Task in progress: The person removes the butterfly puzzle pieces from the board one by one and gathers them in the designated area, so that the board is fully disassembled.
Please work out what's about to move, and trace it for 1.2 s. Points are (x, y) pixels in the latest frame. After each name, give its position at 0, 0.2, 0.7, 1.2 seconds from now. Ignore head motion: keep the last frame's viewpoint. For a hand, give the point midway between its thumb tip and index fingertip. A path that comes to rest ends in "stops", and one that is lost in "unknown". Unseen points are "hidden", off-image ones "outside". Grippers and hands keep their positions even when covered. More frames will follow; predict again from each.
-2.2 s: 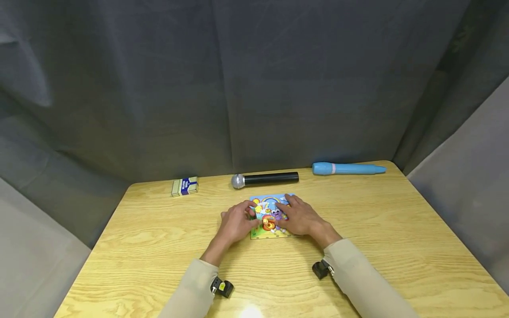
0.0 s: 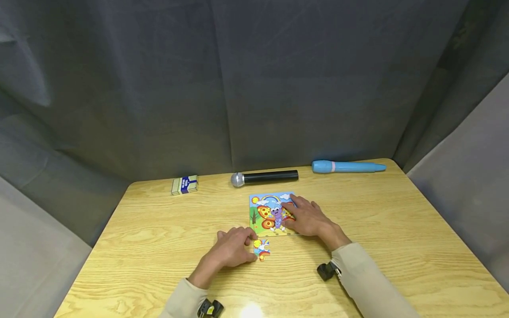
left hand: (264, 245) (264, 236) (264, 220) (264, 210)

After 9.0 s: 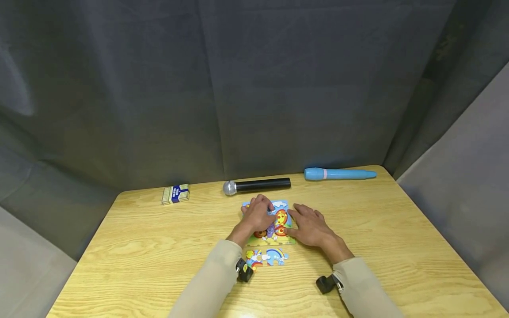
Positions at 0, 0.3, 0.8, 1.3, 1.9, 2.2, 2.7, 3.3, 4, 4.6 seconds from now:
puzzle piece with white cloud: (280, 206) (279, 206) (277, 208) (274, 214) (280, 233) (284, 244) (294, 254) (297, 254) stops
left hand: (281, 212) (281, 206) (280, 208) (278, 216) (283, 232) (287, 242) (298, 252) (299, 252) (281, 233) (261, 221)

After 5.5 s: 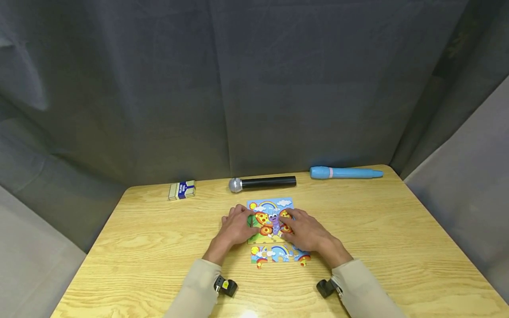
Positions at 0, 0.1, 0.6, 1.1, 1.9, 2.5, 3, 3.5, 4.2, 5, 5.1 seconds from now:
puzzle piece with tree and spotted wing: (258, 218) (258, 218) (258, 217) (259, 217) (262, 224) (263, 237) (264, 254) (262, 270) (263, 275) stops
left hand: (265, 219) (265, 219) (265, 219) (263, 218) (266, 225) (266, 238) (266, 254) (263, 268) (263, 276) (272, 233) (272, 230)

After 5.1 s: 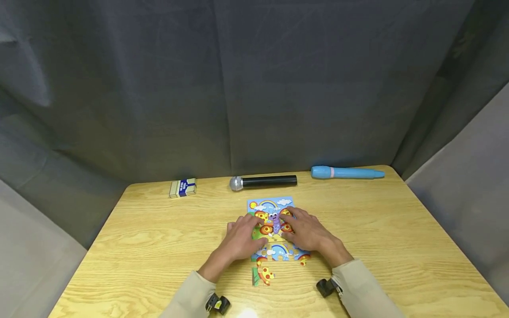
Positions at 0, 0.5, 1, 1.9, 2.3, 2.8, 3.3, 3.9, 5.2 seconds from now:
puzzle piece with purple butterfly face: (274, 217) (274, 217) (274, 217) (274, 218) (274, 218) (274, 222) (275, 233) (281, 258) (284, 276)
left hand: (272, 229) (276, 218) (276, 217) (277, 217) (275, 216) (275, 221) (276, 233) (281, 254) (283, 273)

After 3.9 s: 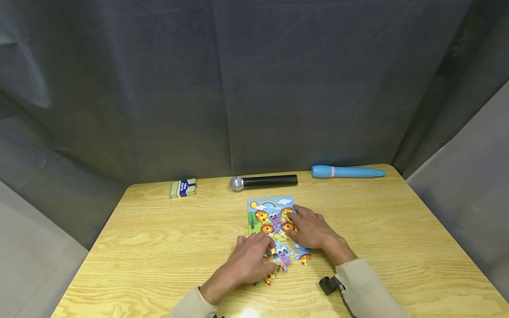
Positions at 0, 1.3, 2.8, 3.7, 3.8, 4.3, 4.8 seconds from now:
puzzle piece with purple butterfly face: (282, 258) (285, 276) stops
left hand: (282, 254) (284, 273) (283, 219) (289, 216) stops

